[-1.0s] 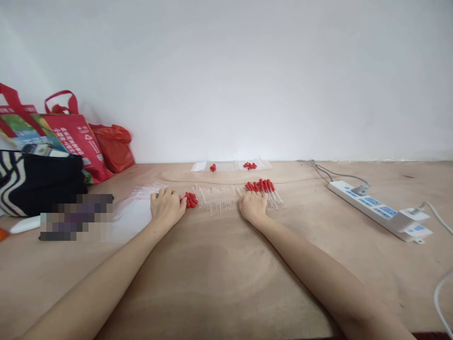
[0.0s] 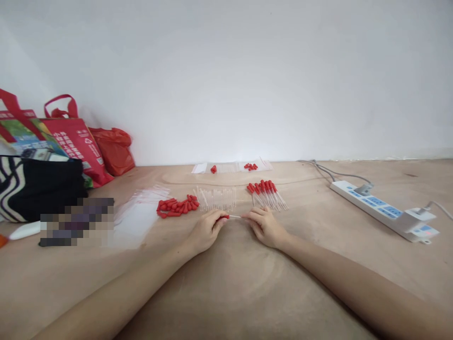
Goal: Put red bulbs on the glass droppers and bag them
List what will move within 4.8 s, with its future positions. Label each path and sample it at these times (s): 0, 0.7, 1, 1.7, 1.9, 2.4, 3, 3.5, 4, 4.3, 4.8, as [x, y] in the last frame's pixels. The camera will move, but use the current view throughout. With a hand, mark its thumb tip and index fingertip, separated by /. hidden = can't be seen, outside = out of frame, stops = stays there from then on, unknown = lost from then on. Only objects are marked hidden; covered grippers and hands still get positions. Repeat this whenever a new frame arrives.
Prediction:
red rubber bulb: [224, 217] [224, 228] [224, 228] [235, 209] [246, 191] [249, 188] hidden hidden hidden hidden hidden
clear glass dropper tube: [238, 217] [238, 226] [237, 226] [246, 216] [252, 197] hidden hidden hidden hidden hidden hidden
red rubber bulb: hidden hidden hidden hidden hidden hidden hidden hidden [197, 197] [220, 215] [224, 215]
clear glass dropper tube: hidden hidden hidden hidden hidden hidden hidden [239, 199] [253, 207] [245, 208] [239, 215]
left hand: [226, 219]/[229, 221] [230, 228]/[231, 231] [230, 229]/[230, 232] [225, 221]/[225, 212] [224, 221]/[224, 218] [224, 222]/[224, 221] [198, 203]/[192, 202] [197, 204]/[196, 203] [200, 200]/[203, 198] [223, 216]/[221, 218] [226, 218]/[229, 215]
right hand: [249, 221]/[240, 220] [250, 226]/[240, 226] [245, 227]/[240, 230] [251, 218]/[249, 222] [253, 200]/[251, 201] [252, 194]/[253, 194] [236, 198]/[240, 201] [239, 199]/[242, 203] [257, 211]/[258, 215] [255, 214]/[251, 215] [250, 219]/[247, 220]

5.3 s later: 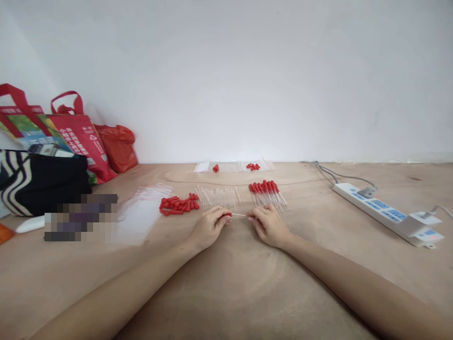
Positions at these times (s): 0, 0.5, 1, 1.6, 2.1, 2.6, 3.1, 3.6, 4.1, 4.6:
red rubber bulb: [226, 215] [229, 224] [229, 228] [244, 193] [248, 188] stops
clear glass dropper tube: [241, 216] [242, 222] [241, 227] [252, 202] hidden hidden hidden [252, 199] stops
clear glass dropper tube: hidden hidden hidden hidden hidden hidden [239, 193] [257, 207] [245, 216] [242, 221]
left hand: [229, 216]/[233, 217] [231, 224]/[235, 227] [234, 229]/[236, 231] [223, 219]/[221, 217] [222, 221]/[219, 223] [209, 207]/[206, 209] [199, 204]/[194, 206] [221, 223]/[223, 222] [227, 219]/[230, 221] [229, 222]/[234, 224]
right hand: [252, 219]/[248, 220] [255, 221]/[246, 223] [247, 226]/[246, 234] [253, 207]/[252, 210] [250, 195]/[250, 195] [239, 195]/[242, 199] [242, 195]/[246, 198] [266, 214]/[256, 208] [255, 219]/[252, 221] [252, 223]/[248, 225]

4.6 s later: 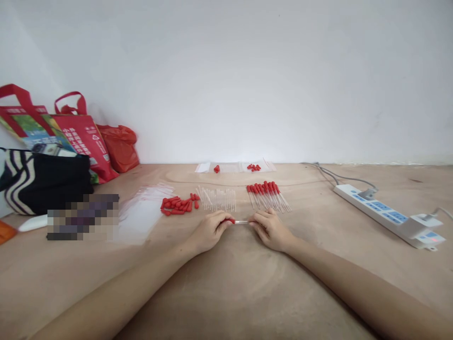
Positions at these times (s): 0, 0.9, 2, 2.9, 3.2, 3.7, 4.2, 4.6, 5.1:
red rubber bulb: [231, 220] [227, 227] [235, 219] [250, 189] hidden hidden hidden hidden hidden
clear glass dropper tube: hidden hidden hidden hidden hidden [233, 196] [250, 216] [243, 221] [243, 226]
left hand: [230, 222]/[235, 224] [234, 227]/[235, 230] [232, 224]/[235, 217] [229, 224]/[231, 223] [205, 204]/[201, 205] [198, 202]/[195, 205] [225, 223]/[229, 223] [231, 222]/[234, 224] [233, 228]/[235, 230]
right hand: [253, 224]/[249, 226] [251, 227]/[248, 231] [252, 219]/[253, 223] [250, 195]/[251, 197] [235, 198]/[240, 202] [234, 197]/[237, 201] [256, 221]/[248, 218] [251, 225]/[246, 225] [251, 227]/[244, 228]

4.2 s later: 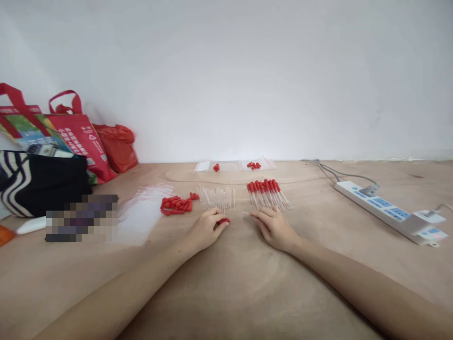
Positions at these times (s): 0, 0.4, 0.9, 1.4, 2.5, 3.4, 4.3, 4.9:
red rubber bulb: [224, 221] [230, 218] [231, 225] [231, 230] [266, 186] hidden hidden hidden
clear glass dropper tube: [251, 214] [244, 220] [243, 225] [244, 229] [273, 194] hidden hidden hidden
red rubber bulb: hidden hidden hidden hidden hidden hidden [219, 202] [233, 218]
clear glass dropper tube: hidden hidden hidden hidden hidden hidden [247, 206] [248, 217]
left hand: [226, 222]/[230, 222] [231, 222]/[234, 223] [234, 227]/[236, 230] [237, 230]/[237, 232] [232, 225]/[235, 218] [210, 205]/[210, 207] [216, 207]/[220, 203] [234, 222]/[228, 223]
right hand: [257, 220]/[248, 217] [252, 224]/[247, 223] [252, 226]/[245, 226] [251, 229]/[248, 233] [268, 193]/[266, 197] [235, 196]/[240, 198] [256, 209]/[253, 211] [259, 220]/[252, 218]

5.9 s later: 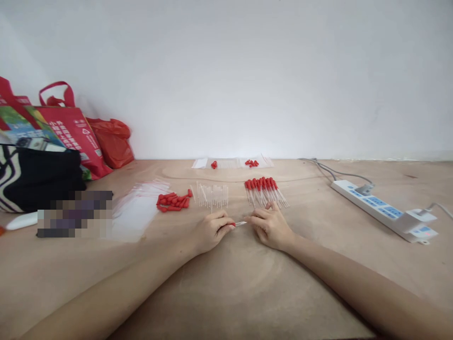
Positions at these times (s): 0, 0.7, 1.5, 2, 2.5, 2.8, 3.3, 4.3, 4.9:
red rubber bulb: [230, 225] [229, 230] [241, 184] stops
clear glass dropper tube: [241, 223] [241, 229] hidden hidden hidden hidden [247, 197] stops
red rubber bulb: hidden hidden hidden hidden hidden hidden [200, 185] [229, 214] [233, 222]
clear glass dropper tube: hidden hidden hidden hidden hidden [225, 195] [243, 206] [242, 215] [243, 220]
left hand: [233, 225]/[237, 228] [236, 232]/[237, 234] [221, 216]/[219, 218] [209, 202]/[206, 204] [191, 194]/[189, 195] [189, 195]/[192, 193] [198, 194]/[204, 188] [230, 216]/[234, 217] [232, 223]/[236, 226]
right hand: [257, 222]/[244, 222] [245, 227]/[243, 233] [245, 192]/[245, 192] [230, 190]/[236, 194] [224, 196]/[227, 199] [227, 194]/[231, 198] [247, 210]/[248, 213] [248, 219]/[246, 221] [253, 218]/[245, 223]

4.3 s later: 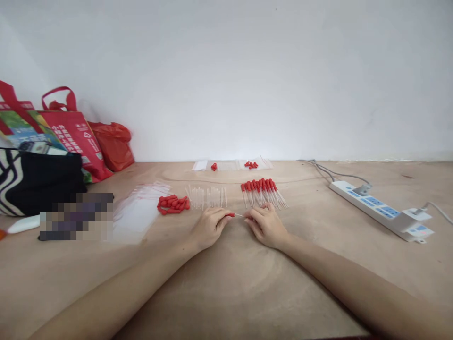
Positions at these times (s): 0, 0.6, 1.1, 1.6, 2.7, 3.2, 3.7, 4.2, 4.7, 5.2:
red rubber bulb: [229, 215] [233, 223] [232, 224] [231, 225] [242, 191] [236, 188] stops
clear glass dropper tube: [242, 216] [243, 222] [243, 223] [241, 226] [249, 199] hidden hidden hidden [242, 200] [242, 200]
red rubber bulb: hidden hidden hidden hidden hidden hidden hidden [219, 213] [227, 218] [225, 216]
clear glass dropper tube: hidden hidden hidden hidden hidden hidden [225, 197] [226, 192] [240, 218] [238, 218]
left hand: [231, 217]/[235, 218] [232, 224]/[237, 228] [234, 225]/[237, 229] [235, 227]/[237, 231] [188, 206]/[187, 200] [188, 206]/[187, 202] [192, 202]/[191, 203] [219, 216]/[216, 216] [226, 219]/[232, 218] [225, 217]/[231, 218]
right hand: [248, 220]/[246, 222] [254, 219]/[246, 224] [249, 222]/[245, 225] [245, 224]/[245, 231] [251, 202]/[247, 198] [238, 197]/[238, 197] [227, 196]/[231, 196] [231, 197]/[234, 199] [257, 221]/[244, 215] [252, 223]/[241, 219]

